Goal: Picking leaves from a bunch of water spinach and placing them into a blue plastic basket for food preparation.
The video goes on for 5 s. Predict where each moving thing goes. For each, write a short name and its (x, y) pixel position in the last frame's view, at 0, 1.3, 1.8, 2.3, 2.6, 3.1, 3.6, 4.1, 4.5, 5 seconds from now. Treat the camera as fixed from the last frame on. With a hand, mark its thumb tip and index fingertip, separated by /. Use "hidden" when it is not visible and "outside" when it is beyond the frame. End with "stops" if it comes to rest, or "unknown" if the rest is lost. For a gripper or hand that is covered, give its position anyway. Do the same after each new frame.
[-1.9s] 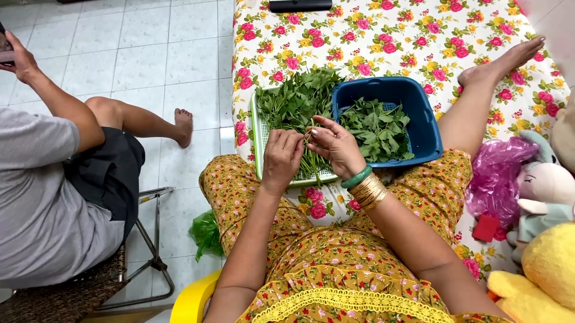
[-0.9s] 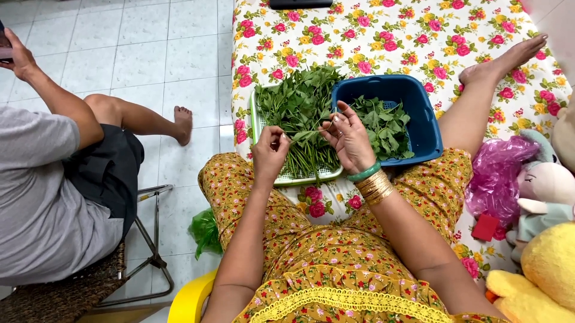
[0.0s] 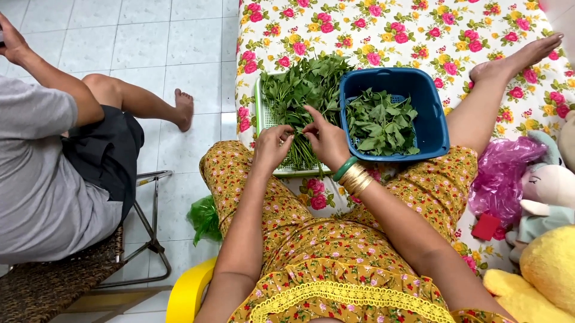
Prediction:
white and green tray of water spinach: (298, 121) (298, 121) (306, 123) (305, 119) (307, 117) (315, 100) (317, 26) (254, 20) (291, 113) (315, 111)
blue plastic basket: (394, 114) (394, 114) (399, 114) (409, 75) (421, 53) (431, 49) (431, 62) (431, 62) (401, 62) (414, 66)
water spinach sprig: (297, 133) (332, 139) hidden hidden hidden hidden hidden hidden hidden hidden
left hand: (291, 138)/(292, 131) (281, 144)/(281, 142) (259, 133)/(252, 130) (269, 125)/(260, 126) (267, 125)/(258, 125) (269, 108)/(250, 110) (258, 36)/(256, 41) (195, 36)/(189, 47) (241, 126)/(232, 130) (275, 111)/(272, 106)
right hand: (307, 134)/(305, 106) (339, 115)/(343, 101) (354, 162)/(362, 143) (380, 125)/(383, 115) (387, 101)/(390, 93) (390, 107)/(401, 72) (529, 180)/(507, 184) (552, 204)/(524, 170) (394, 112)/(392, 87) (395, 122)/(400, 108)

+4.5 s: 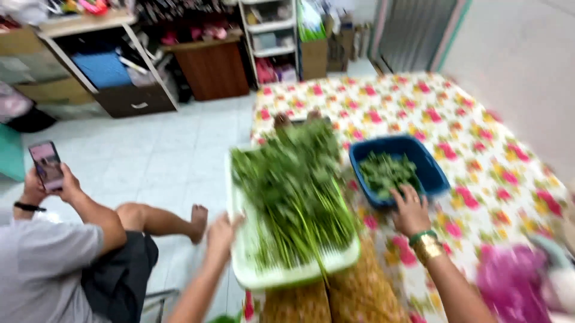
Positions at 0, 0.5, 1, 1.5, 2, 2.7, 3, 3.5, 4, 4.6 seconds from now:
white and green tray of water spinach: (290, 214) (314, 220) (322, 238) (331, 237) (329, 238) stops
blue plastic basket: (398, 170) (412, 175) (421, 219) (432, 238) stops
water spinach sprig: hidden hidden hidden hidden hidden hidden hidden (281, 204) (298, 226) (300, 232)
left hand: (244, 216)/(236, 216) (276, 209)/(274, 202) (278, 232)/(276, 223) (287, 231)/(279, 234) (279, 219)/(277, 207) (289, 222)/(285, 220) (274, 222)/(278, 212) (274, 210)/(278, 200) (292, 232)/(297, 224) (294, 231)/(298, 228)
right hand: (393, 214)/(391, 190) (394, 223)/(399, 210) (393, 273)/(399, 261) (396, 293)/(403, 288) (415, 253)/(418, 253) (319, 222)/(314, 217) (291, 218)/(291, 222) (285, 220)/(286, 221) (306, 222)/(298, 221) (310, 227)/(301, 230)

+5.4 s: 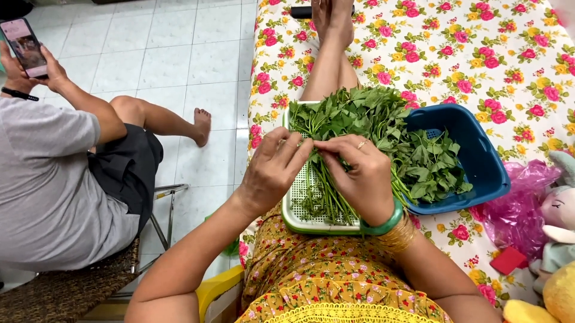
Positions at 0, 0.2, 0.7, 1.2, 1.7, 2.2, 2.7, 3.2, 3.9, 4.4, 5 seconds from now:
left hand: (301, 145)/(312, 142) (303, 149)/(315, 147) (296, 147)/(307, 147) (302, 154)/(310, 154) (307, 146)/(314, 140) (297, 147)/(312, 146) (298, 140)/(305, 137) (298, 136)/(303, 130) (300, 139)/(309, 136) stops
right hand: (325, 150)/(317, 149) (325, 151)/(317, 148) (317, 155)/(313, 153) (317, 154)/(313, 154) (324, 149)/(324, 139) (321, 149)/(320, 143) (306, 148)/(309, 144) (314, 138)/(309, 135) (322, 146)/(317, 142) (316, 146)/(311, 142) (313, 148)/(311, 141)

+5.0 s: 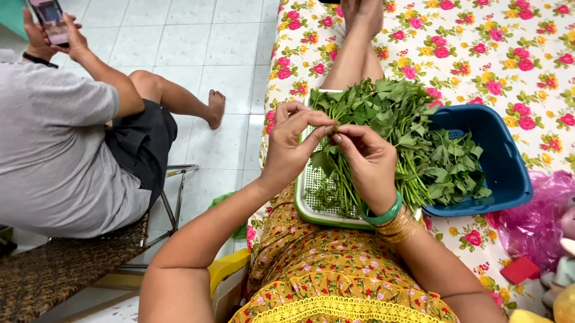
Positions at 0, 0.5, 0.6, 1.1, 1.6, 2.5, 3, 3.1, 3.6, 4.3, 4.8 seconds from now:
water spinach sprig: (330, 139) (335, 134) (337, 132) (345, 129) (360, 121) (364, 126) (338, 139) stops
left hand: (329, 128)/(333, 124) (332, 129)/(336, 124) (331, 129)/(335, 125) (328, 131)/(333, 128) (322, 127)/(324, 125) (319, 178)/(324, 179) (327, 138)/(343, 116) (330, 137)/(343, 123) (330, 139)/(333, 133) (329, 137)/(334, 134) (327, 135)/(333, 132)
right hand: (337, 137)/(336, 130) (342, 132)/(341, 125) (341, 134)/(342, 118) (364, 123)/(361, 114) (404, 108)/(399, 104) (382, 121)/(396, 90) (353, 138)/(365, 93) (348, 144)/(353, 101) (344, 134)/(340, 133) stops

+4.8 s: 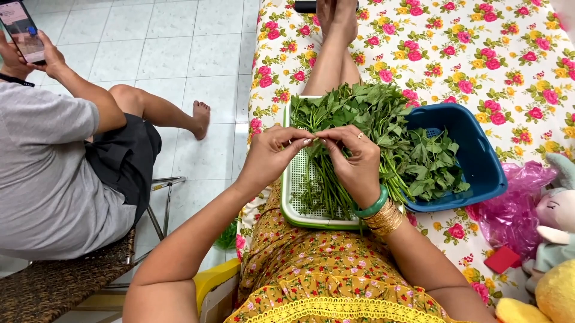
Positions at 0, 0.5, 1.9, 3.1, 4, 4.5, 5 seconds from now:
left hand: (307, 139)/(313, 136) (307, 139)/(310, 133) (305, 140)/(313, 135) (291, 135)/(295, 132) (313, 155)/(316, 153) (308, 140)/(308, 143) (322, 146)/(318, 143)
right hand: (324, 137)/(318, 134) (321, 138)/(314, 136) (322, 136)/(311, 139) (335, 135)/(333, 135) (328, 155)/(326, 151) (317, 149)/(315, 137) (324, 143)/(322, 132)

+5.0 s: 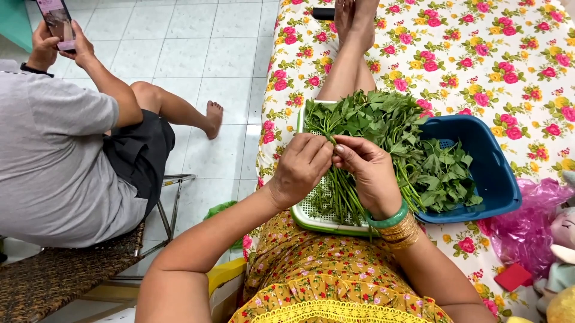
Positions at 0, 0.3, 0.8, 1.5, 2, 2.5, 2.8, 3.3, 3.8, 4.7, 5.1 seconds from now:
water spinach sprig: (332, 145) (335, 146) (342, 147) (359, 143) (355, 162) (341, 159) (334, 151) (330, 153) hidden hidden hidden
water spinach sprig: hidden hidden hidden hidden hidden hidden hidden hidden hidden (380, 158) (394, 144)
left hand: (335, 151)/(332, 148) (335, 151)/(330, 146) (331, 159)/(331, 160) (336, 187)/(340, 183) (320, 170)/(326, 169) (335, 156)/(343, 152) (325, 148)/(332, 143) (328, 152)/(328, 148) (316, 174)/(324, 176) (309, 186)/(311, 184) (324, 157)/(335, 146)
right hand: (338, 148)/(336, 137) (339, 145)/(335, 136) (360, 131)/(351, 130) (390, 118)/(383, 119) (364, 136)/(357, 119) (346, 155)/(336, 133) (341, 151)/(339, 143) (331, 158)/(328, 155) (396, 124)/(397, 113) (386, 154)/(382, 153) (406, 126)/(405, 130)

